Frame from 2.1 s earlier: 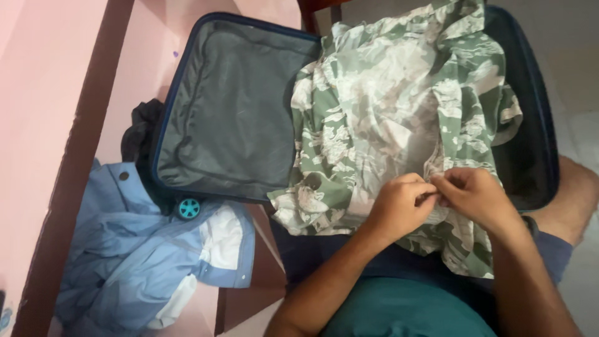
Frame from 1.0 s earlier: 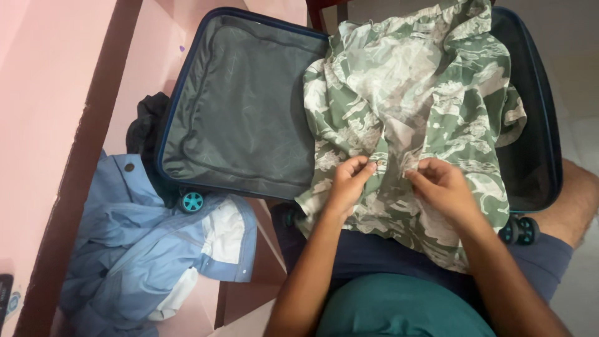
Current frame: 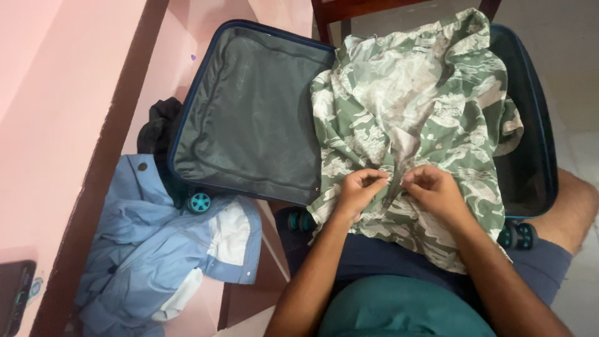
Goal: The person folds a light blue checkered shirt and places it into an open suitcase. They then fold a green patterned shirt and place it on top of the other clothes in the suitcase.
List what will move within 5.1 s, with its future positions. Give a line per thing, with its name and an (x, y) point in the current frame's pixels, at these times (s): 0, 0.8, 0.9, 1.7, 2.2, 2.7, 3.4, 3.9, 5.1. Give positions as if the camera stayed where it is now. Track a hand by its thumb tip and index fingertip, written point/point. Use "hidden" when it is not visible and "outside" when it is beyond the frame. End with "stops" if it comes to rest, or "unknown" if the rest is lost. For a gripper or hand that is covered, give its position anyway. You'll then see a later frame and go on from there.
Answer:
right hand: (407, 185)/(406, 181) (403, 177)/(410, 162) (404, 179)/(410, 163) (399, 184)/(403, 172) (407, 179)/(407, 169) (405, 179)/(407, 169) (401, 184)/(404, 169) (399, 187)/(402, 170) (393, 187)/(398, 181)

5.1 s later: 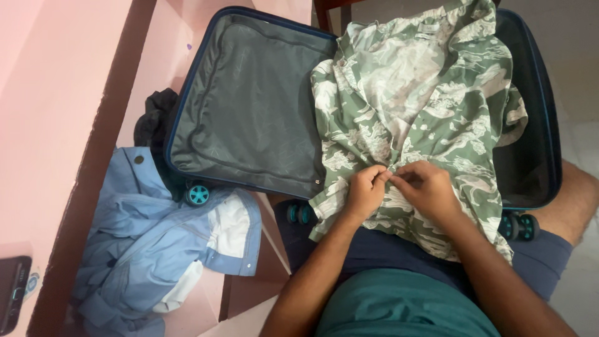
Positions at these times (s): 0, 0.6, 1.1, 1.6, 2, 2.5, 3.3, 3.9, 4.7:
left hand: (389, 172)/(388, 174) (400, 177)/(389, 175) (399, 173)/(391, 170) (398, 172)/(386, 169) (398, 173)/(389, 171) (399, 171)/(392, 174) (394, 168)/(391, 171) (392, 167)/(392, 167) (394, 173)/(391, 165)
right hand: (395, 179)/(400, 174) (396, 183)/(403, 176) (396, 181)/(405, 175) (396, 179)/(406, 174) (397, 179)/(406, 174) (397, 180)/(408, 173) (402, 175)/(411, 176) (397, 175)/(404, 170) (407, 173)/(404, 169)

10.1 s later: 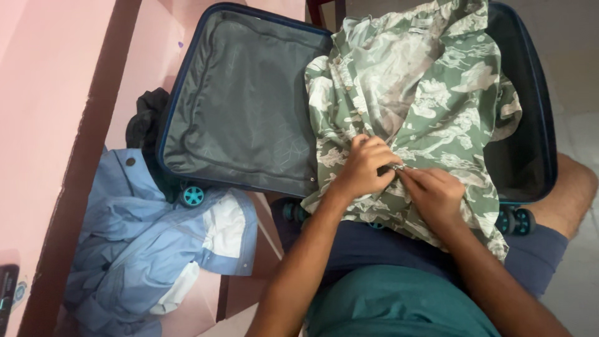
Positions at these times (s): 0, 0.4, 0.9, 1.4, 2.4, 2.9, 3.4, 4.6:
left hand: (393, 169)/(399, 164) (396, 172)/(404, 167) (402, 161)/(394, 155) (399, 166)/(394, 161) (403, 173)/(401, 167) (402, 172)/(402, 167) (399, 169)/(398, 165) (405, 179)/(400, 170)
right hand: (402, 173)/(408, 167) (405, 175)/(409, 173) (413, 165)/(422, 162) (423, 167)/(422, 164) (412, 171)/(410, 176) (430, 168)/(423, 169) (416, 170)/(413, 173) (418, 172)/(422, 164)

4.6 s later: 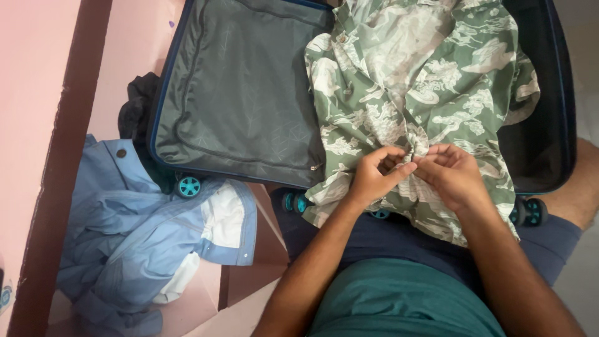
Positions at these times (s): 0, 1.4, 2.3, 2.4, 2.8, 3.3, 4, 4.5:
left hand: (409, 168)/(405, 158) (401, 165)/(403, 162) (401, 163)/(409, 153) (401, 163)/(407, 154) (402, 165)/(407, 160) (390, 157)/(383, 140) (370, 128)/(372, 127) (404, 178)/(395, 146)
right hand: (423, 159)/(428, 151) (411, 162)/(424, 157) (410, 166)/(421, 171) (411, 165)/(422, 172) (409, 167)/(424, 180) (407, 171)/(422, 177) (394, 129)/(402, 109) (446, 104)/(463, 89)

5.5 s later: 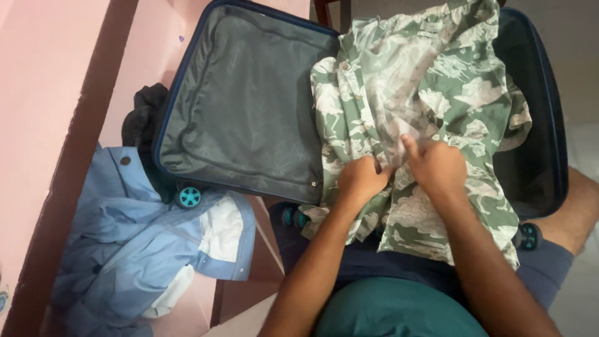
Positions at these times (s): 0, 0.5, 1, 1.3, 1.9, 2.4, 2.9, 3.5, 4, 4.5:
left hand: (392, 168)/(375, 173) (387, 164)/(379, 165) (380, 153)/(380, 145) (385, 153)/(383, 144) (383, 156)/(384, 154) (383, 154)/(384, 155) (384, 155)/(383, 155) (384, 154)/(384, 153) (388, 157)/(382, 159) (389, 157)/(384, 157)
right hand: (402, 138)/(419, 160) (381, 146)/(386, 150) (382, 142)/(384, 140) (384, 144)/(384, 146) (387, 140)/(391, 142) (410, 162)/(440, 150) (410, 165)/(424, 164) (400, 156)/(400, 160) (403, 156)/(402, 155) (401, 157)/(406, 158)

